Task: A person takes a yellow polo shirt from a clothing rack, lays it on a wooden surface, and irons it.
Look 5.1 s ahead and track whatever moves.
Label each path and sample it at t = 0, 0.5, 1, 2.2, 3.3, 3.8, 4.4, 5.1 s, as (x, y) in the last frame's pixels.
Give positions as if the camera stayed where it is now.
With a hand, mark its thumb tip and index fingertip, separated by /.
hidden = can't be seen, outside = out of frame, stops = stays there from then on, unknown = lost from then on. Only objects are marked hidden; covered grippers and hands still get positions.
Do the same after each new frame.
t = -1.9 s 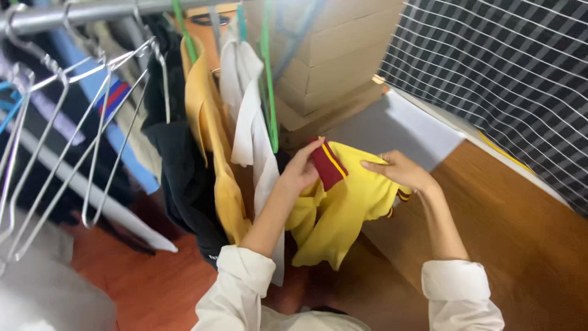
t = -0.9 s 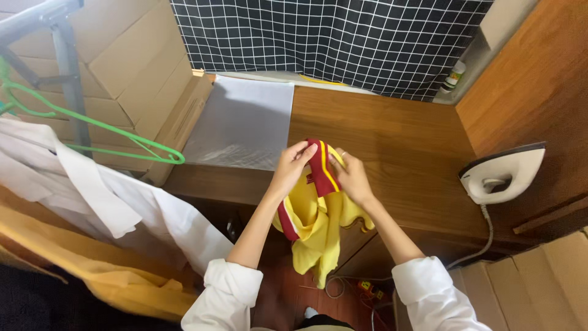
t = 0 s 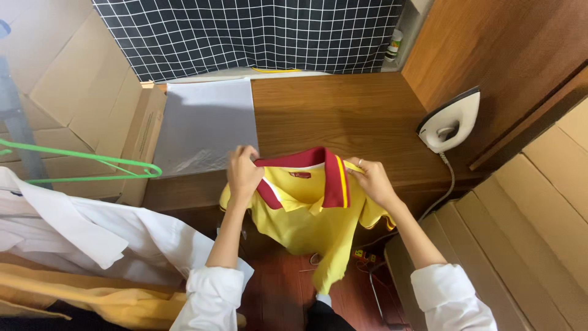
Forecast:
yellow polo shirt with red collar: (308, 210) (307, 207) (323, 198) (310, 140) (304, 144) (307, 139) stops
left hand: (261, 169)/(256, 161) (301, 158)/(285, 151) (263, 161)/(262, 156) (265, 77)/(263, 77) (309, 110)/(305, 109) (307, 111)/(298, 109) (304, 108)/(302, 104) (303, 104)/(301, 99)
right hand: (344, 170)/(341, 166) (353, 158)/(356, 161) (377, 157)/(379, 156) (339, 74)/(340, 75) (352, 109)/(356, 99) (353, 95)/(353, 102) (370, 98)/(378, 92) (375, 112)/(378, 103)

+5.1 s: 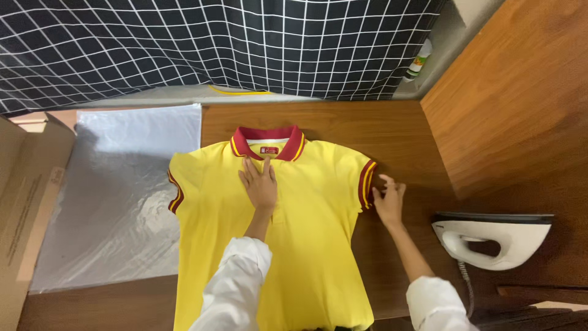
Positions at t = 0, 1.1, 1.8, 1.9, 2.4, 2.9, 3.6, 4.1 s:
yellow polo shirt with red collar: (273, 230) (285, 231) (278, 227) (279, 226) (277, 229) (278, 231) (279, 229) (285, 215)
left hand: (270, 166)/(268, 158) (195, 178)/(189, 189) (179, 178)/(168, 183) (186, 173)/(180, 178) (180, 184)/(151, 187) (183, 200)/(174, 202) (187, 201)/(182, 203) (190, 173)/(187, 180)
right hand: (375, 190)/(382, 176) (353, 181)/(358, 170) (348, 166)/(357, 156) (350, 167)/(357, 155) (360, 177)/(382, 167) (356, 183)/(365, 188) (361, 193)/(367, 195) (363, 168)/(369, 170)

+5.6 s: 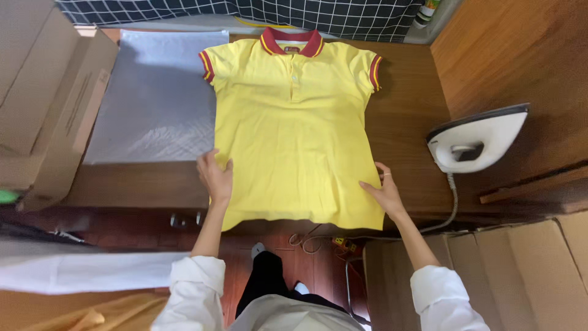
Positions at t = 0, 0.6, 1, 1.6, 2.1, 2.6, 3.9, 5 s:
yellow polo shirt with red collar: (294, 131) (294, 144) (292, 142) (291, 148) (292, 142) (291, 143) (292, 157) (291, 146)
left hand: (230, 163)/(218, 152) (219, 203)/(229, 215) (224, 210)/(235, 221) (189, 178)/(195, 176) (212, 189)/(203, 190) (217, 182)/(210, 171) (190, 178)/(195, 183) (205, 200)/(200, 205)
right hand: (358, 184)/(375, 164) (364, 219)/(363, 229) (358, 211)/(352, 218) (365, 234)/(348, 199) (376, 186)/(382, 185) (380, 190)/(384, 185) (362, 201)/(375, 190) (361, 214)/(385, 202)

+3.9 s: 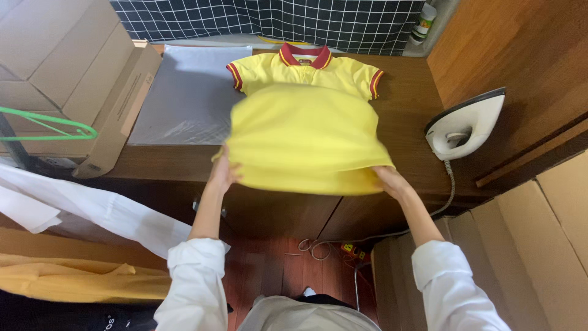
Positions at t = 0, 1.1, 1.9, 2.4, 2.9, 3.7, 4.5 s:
yellow polo shirt with red collar: (305, 124) (304, 127) (306, 126) (306, 127) (307, 123) (306, 119) (305, 110)
left hand: (222, 139)/(223, 151) (229, 173)/(223, 181) (228, 176)/(217, 178) (210, 169)/(211, 170) (244, 149)/(237, 154) (250, 112)/(244, 120) (252, 84)/(252, 93)
right hand: (362, 156)/(374, 155) (364, 186)/(386, 178) (384, 196)/(393, 188) (383, 180)/(390, 176) (375, 160)/(383, 163) (368, 123)/(372, 132) (363, 88)/(365, 101)

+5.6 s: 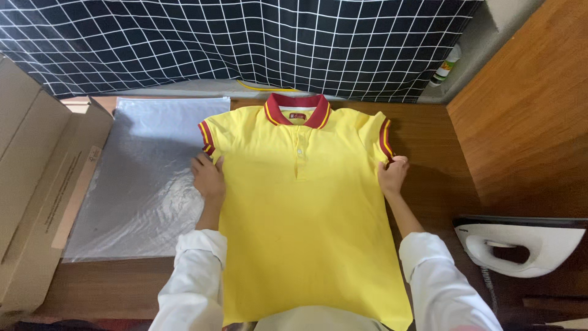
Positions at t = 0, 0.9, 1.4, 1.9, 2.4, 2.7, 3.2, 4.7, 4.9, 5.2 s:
yellow polo shirt with red collar: (303, 204) (299, 202) (298, 183) (300, 179) (301, 183) (300, 186) (297, 183) stops
left hand: (222, 157)/(201, 158) (268, 153)/(256, 138) (273, 132)/(268, 117) (261, 116)/(253, 107) (243, 117)/(231, 111) (236, 137)/(235, 119) (213, 129)/(190, 124) (261, 118)/(251, 107) (255, 118)/(245, 111) (334, 133)/(332, 118)
right hand: (381, 162)/(395, 158) (330, 155)/(341, 140) (316, 131)/(325, 117) (342, 115)/(356, 105) (361, 116)/(364, 111) (327, 135)/(327, 124) (320, 133)/(323, 120) (320, 132)/(325, 120) (325, 134)/(328, 124) (356, 127)/(359, 121)

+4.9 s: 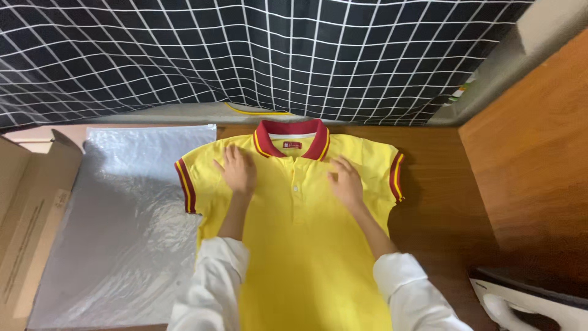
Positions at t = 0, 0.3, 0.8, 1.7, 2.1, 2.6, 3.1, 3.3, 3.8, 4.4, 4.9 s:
yellow polo shirt with red collar: (294, 234) (293, 233) (293, 231) (295, 225) (296, 224) (300, 219) (297, 225) (296, 229) (299, 244) (296, 255) (292, 267)
left hand: (248, 155)/(237, 147) (338, 173)/(336, 156) (338, 168)/(328, 152) (376, 174)/(372, 155) (392, 178)/(385, 157) (366, 163)/(368, 148) (350, 158)/(343, 142) (315, 166)/(318, 157) (250, 203)/(236, 186) (233, 239)/(221, 219) (257, 283)/(247, 259)
right hand: (328, 173)/(331, 160) (363, 167)/(367, 159) (390, 178)/(399, 158) (399, 171)/(406, 176) (400, 170)/(406, 174) (362, 156)/(366, 142) (365, 164)/(382, 154) (338, 182)/(341, 163) (339, 192)/(353, 177) (352, 234)/(364, 216) (326, 277)/(334, 255)

